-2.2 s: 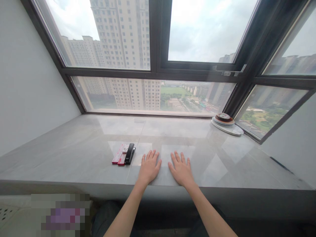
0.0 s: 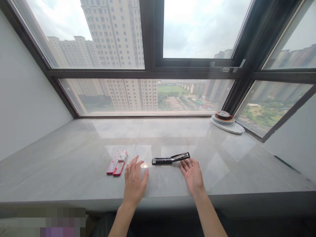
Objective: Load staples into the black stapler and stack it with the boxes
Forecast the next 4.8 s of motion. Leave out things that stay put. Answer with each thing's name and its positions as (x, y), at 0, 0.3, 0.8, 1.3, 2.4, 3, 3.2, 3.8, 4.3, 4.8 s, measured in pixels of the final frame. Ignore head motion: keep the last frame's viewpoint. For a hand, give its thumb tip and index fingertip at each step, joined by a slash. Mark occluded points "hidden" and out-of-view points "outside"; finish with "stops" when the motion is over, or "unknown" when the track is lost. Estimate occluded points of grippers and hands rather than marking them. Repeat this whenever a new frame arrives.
pink staple box: (119, 169) (130, 169) (148, 172) (164, 180) (173, 177) (168, 176) (172, 176) (169, 179) stops
silver strip of staples: hidden hidden hidden hidden hidden (170, 174) (171, 175) (164, 170) (159, 166) (161, 167)
left hand: (145, 171)/(144, 162) (134, 177)/(135, 172) (148, 172)/(150, 169) (163, 186)/(161, 178) (163, 181)/(165, 169) (162, 182)/(164, 169) (162, 178)/(163, 169) (157, 166)/(155, 160) (159, 171)/(158, 166) (159, 170)/(158, 165)
right hand: (193, 160)/(188, 157) (180, 174)/(179, 171) (173, 176)/(172, 174) (171, 174)/(172, 179) (177, 171)/(178, 172) (174, 173)/(174, 174) (180, 177)/(178, 172) (168, 175)/(168, 174) (159, 166)/(158, 165) (169, 167)/(169, 168)

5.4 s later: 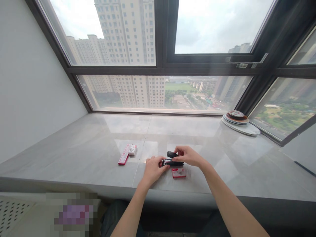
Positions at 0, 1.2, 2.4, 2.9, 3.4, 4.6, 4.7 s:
black stapler: (173, 160) (178, 163) stops
pink staple box: (179, 173) (172, 167) (173, 173) (173, 173) (173, 173) (172, 174) (175, 174)
pink staple box: (123, 159) (123, 159) (174, 166) (173, 168) (173, 168) (173, 171) (175, 171)
pink staple box: (127, 149) (127, 149) (127, 149) (126, 156) (173, 166) (172, 166) (174, 165)
small white patterned box: (133, 150) (133, 150) (133, 150) (133, 150) (133, 150) (170, 154) (172, 154)
left hand: (169, 166)/(167, 163) (169, 171)/(169, 155) (171, 171)/(172, 155) (128, 160)/(129, 151) (175, 175)/(177, 159) (170, 154)/(169, 153) (173, 155)/(172, 153)
right hand: (174, 160)/(177, 157) (181, 163)/(180, 160) (181, 164)/(180, 163) (181, 164)/(179, 163) (181, 164)/(179, 164) (175, 176)/(174, 163) (178, 176)/(177, 164)

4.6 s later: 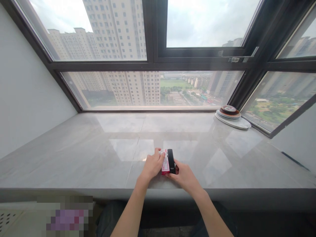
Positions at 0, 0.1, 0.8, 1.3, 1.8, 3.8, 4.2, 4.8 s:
black stapler: (171, 161) (173, 161) (213, 152) (209, 145) (214, 160) (211, 151) stops
pink staple box: (165, 172) (168, 172) (207, 159) stops
pink staple box: (165, 170) (168, 170) (208, 157) stops
pink staple box: (165, 165) (168, 164) (208, 154) (204, 153) (208, 154) stops
small white patterned box: (163, 153) (166, 152) (201, 145) stops
left hand: (163, 153)/(163, 151) (167, 153)/(166, 151) (200, 145)/(192, 142) (161, 164)/(162, 153) (161, 163)/(161, 153) unknown
right hand: (168, 175)/(168, 162) (171, 174)/(170, 162) (215, 162)/(216, 148) (200, 146)/(206, 137) (197, 145)/(199, 143) (179, 160)/(179, 150) stops

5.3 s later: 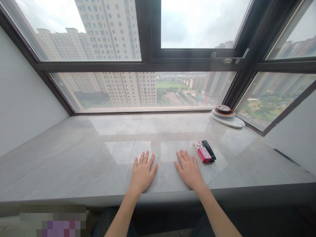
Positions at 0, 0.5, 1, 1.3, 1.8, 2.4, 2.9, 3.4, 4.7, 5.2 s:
black stapler: (209, 151) (209, 151) (209, 150) (195, 153) (163, 160) (173, 165) (172, 165) (175, 166) (171, 164) (171, 164)
pink staple box: (203, 159) (203, 159) (204, 158) (189, 161) (151, 167) (148, 163) (148, 163) (149, 165) (166, 175) (166, 174)
pink staple box: (204, 157) (204, 157) (204, 156) (189, 159) (151, 164) hidden hidden (123, 168) stops
pink staple box: (205, 153) (205, 153) (205, 153) (190, 155) (150, 159) (132, 155) stops
small white patterned box: (198, 145) (198, 145) (199, 145) (186, 146) (152, 149) stops
left hand: (156, 165)/(155, 154) (156, 165)/(155, 155) (155, 165)/(155, 155) (155, 164)/(154, 153) (155, 163)/(145, 151) (134, 154)/(127, 149) (139, 165)/(137, 159) (152, 166)/(148, 160) (160, 180)/(160, 173) (157, 181)/(159, 173)
right hand: (178, 163)/(178, 152) (178, 164)/(177, 153) (212, 148)/(211, 146) (196, 152)/(193, 155) (165, 157)/(162, 161) (175, 162)/(172, 163) (175, 162)/(172, 161) (178, 163)/(177, 158) (178, 166)/(178, 174) (172, 165)/(172, 166)

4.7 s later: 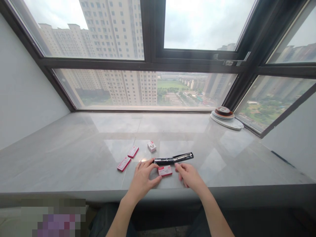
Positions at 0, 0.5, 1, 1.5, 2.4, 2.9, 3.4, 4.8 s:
black stapler: (172, 160) (172, 160) (172, 160) (172, 160) (171, 160) (162, 159) (163, 158) (153, 158)
pink staple box: (165, 171) (165, 171) (158, 171) (158, 172) (167, 170) (167, 170) (139, 166) hidden
pink staple box: (133, 152) (133, 152) (133, 152) (133, 152) (133, 152) (133, 152) (133, 152) (141, 151)
small white patterned box: (152, 146) (152, 146) (152, 146) (152, 146) (152, 146) (152, 146) (152, 146) (147, 152)
silver strip of staples: hidden (164, 161) (158, 160) hidden hidden hidden hidden hidden
left hand: (159, 176)/(160, 170) (157, 177)/(159, 170) (156, 176)/(159, 168) (155, 177)/(157, 169) (161, 168)/(161, 167) (165, 171)/(163, 169) (142, 165)/(138, 166) (148, 160)/(149, 152)
right hand: (178, 163)/(177, 171) (172, 162)/(171, 163) (155, 158)/(155, 160) (162, 172)/(162, 173) (181, 156)/(180, 153) (161, 161)/(162, 157) (163, 157)/(164, 155) (153, 160)/(152, 158)

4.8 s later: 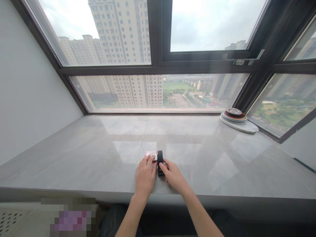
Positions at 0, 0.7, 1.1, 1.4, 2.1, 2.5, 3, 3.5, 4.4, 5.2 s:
black stapler: (160, 163) (130, 160) stops
pink staple box: (149, 155) (136, 154) (129, 154) (123, 154) stops
small white patterned box: (155, 155) (125, 154) stops
left hand: (155, 164)/(156, 156) (125, 159)/(128, 153) (132, 161)/(136, 157) (170, 168)/(168, 156) unknown
right hand: (161, 164)/(159, 162) (129, 164)/(129, 161) (164, 160)/(165, 152) (177, 168)/(178, 156) unknown

